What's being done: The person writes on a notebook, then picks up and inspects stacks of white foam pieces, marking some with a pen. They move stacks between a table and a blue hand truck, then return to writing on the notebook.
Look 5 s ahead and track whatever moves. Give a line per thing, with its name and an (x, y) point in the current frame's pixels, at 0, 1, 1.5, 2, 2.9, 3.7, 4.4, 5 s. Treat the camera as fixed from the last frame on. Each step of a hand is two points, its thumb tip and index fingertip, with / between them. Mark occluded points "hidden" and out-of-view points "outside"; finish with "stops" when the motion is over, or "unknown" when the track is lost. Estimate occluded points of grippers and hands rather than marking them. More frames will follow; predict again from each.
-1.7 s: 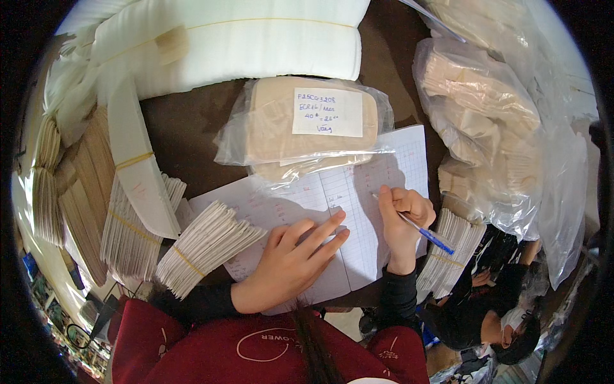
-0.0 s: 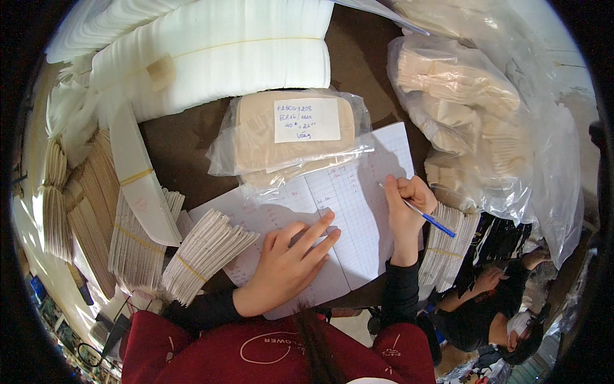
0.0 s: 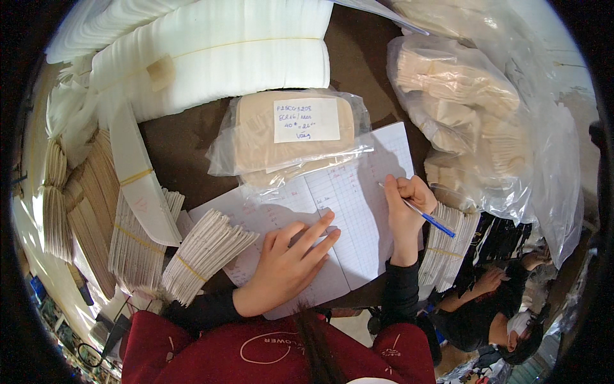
blue ballpoint pen: (418, 211) (417, 209) (372, 181) (365, 188) stops
labeled plastic bag of beige pieces: (293, 131) (293, 131) (293, 131) (296, 105) (241, 202) (374, 174) (84, 305) (65, 184)
clear plastic bag of beige pieces: (283, 180) (283, 180) (283, 180) (323, 123) (432, 206) (403, 229) (103, 309) (68, 188)
left hand: (318, 258)/(334, 234) (320, 252)/(335, 230) (300, 179)/(310, 142) (284, 127)/(277, 104) (232, 222)/(256, 203) (378, 265)/(351, 212) (90, 321)/(82, 302) (59, 210)/(65, 203)
right hand: (387, 176)/(402, 201) (388, 170)/(402, 193) (378, 167)/(377, 159) (379, 167)/(376, 150) (462, 191)/(445, 164) (408, 204)/(387, 161) (360, 158)/(360, 144) (353, 149)/(356, 136)

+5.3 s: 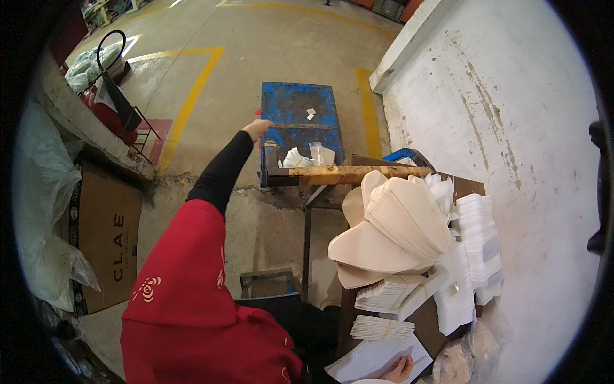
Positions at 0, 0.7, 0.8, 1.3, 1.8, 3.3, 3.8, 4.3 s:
blue ballpoint pen: (412, 366) (412, 366) (412, 366) (412, 366) (412, 366) (412, 366) (418, 368) outside
small banded stack of white curved pieces marked 41: (423, 293) (423, 293) (423, 293) (427, 281) (441, 303) (430, 310) stops
left hand: (275, 126)/(274, 130) (270, 307)/(261, 298) (300, 334)/(290, 326) (411, 296)/(443, 275) (425, 316)/(449, 305) (393, 342)/(414, 333) (364, 383)/(374, 383) (367, 375)/(378, 375)
right hand: (408, 357)/(410, 354) (396, 358)/(398, 355) (395, 358)/(397, 355) (391, 356)/(395, 352) (385, 354)/(390, 351) (386, 356)/(390, 352) (414, 366)/(424, 364) (413, 383)/(409, 378)

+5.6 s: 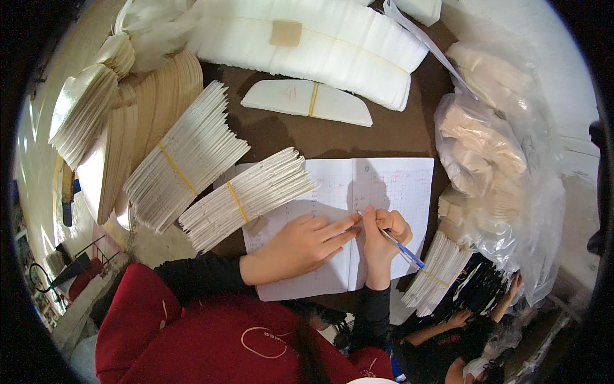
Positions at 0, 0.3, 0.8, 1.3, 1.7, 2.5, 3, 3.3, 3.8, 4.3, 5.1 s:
right hand: (368, 206)/(381, 232) (366, 207)/(380, 233) (366, 207)/(378, 233) (368, 205)/(380, 233) (369, 206)/(381, 234) (368, 205)/(381, 233) (366, 206)/(382, 219) (367, 206)/(378, 232) stops

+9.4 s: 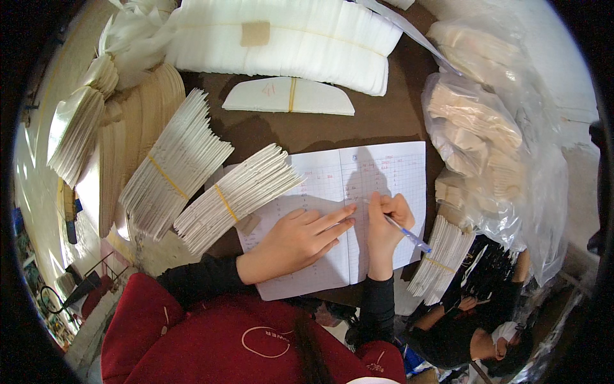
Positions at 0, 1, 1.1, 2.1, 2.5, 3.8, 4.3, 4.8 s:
blue ballpoint pen: (399, 228) (431, 235) (431, 234) (433, 233) (433, 236) (422, 229) (381, 211) (372, 228)
left hand: (331, 242)/(349, 222) (250, 214)/(232, 165) (250, 213)/(232, 165) (245, 203)/(226, 159) (246, 202)/(227, 159) (258, 254)/(259, 245) (274, 182)/(283, 165) (231, 25)/(191, 1)
right hand: (374, 193)/(384, 218) (426, 186)/(421, 200) (425, 185)/(421, 199) (425, 182)/(420, 191) (424, 184)/(422, 192) (390, 175)/(397, 188) (394, 183)/(400, 159) (394, 145)/(403, 124)

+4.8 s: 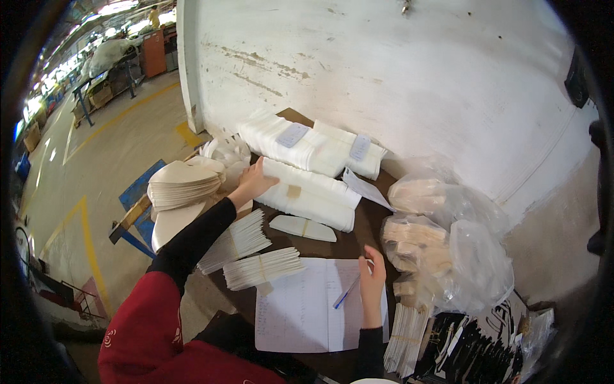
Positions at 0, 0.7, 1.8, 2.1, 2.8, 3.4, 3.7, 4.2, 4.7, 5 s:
blue ballpoint pen: (346, 292) (346, 292) (346, 292) hidden hidden hidden hidden (348, 306) (403, 327) (441, 307)
long banded stack of white foam pieces: (306, 194) (322, 199) (375, 226) (374, 235) (364, 201) (375, 259) (371, 260) (354, 232) (359, 231) (364, 247)
left hand: (279, 182)/(259, 157) (279, 174)/(271, 167) (343, 248)/(367, 240) (339, 265)/(359, 233) (352, 235)/(336, 175) (330, 294)/(297, 262) (321, 295)/(321, 268) (335, 294)/(343, 266) (338, 260)/(351, 213) (339, 282)/(348, 223)
right hand: (361, 260)/(367, 248) (373, 226)/(375, 217) (362, 260)/(360, 248) (365, 257)/(358, 248) (358, 257)/(348, 246) (354, 264)/(350, 253) (351, 263)/(350, 251) (359, 297)/(374, 285) (407, 314)/(409, 300) (464, 330)/(450, 308)

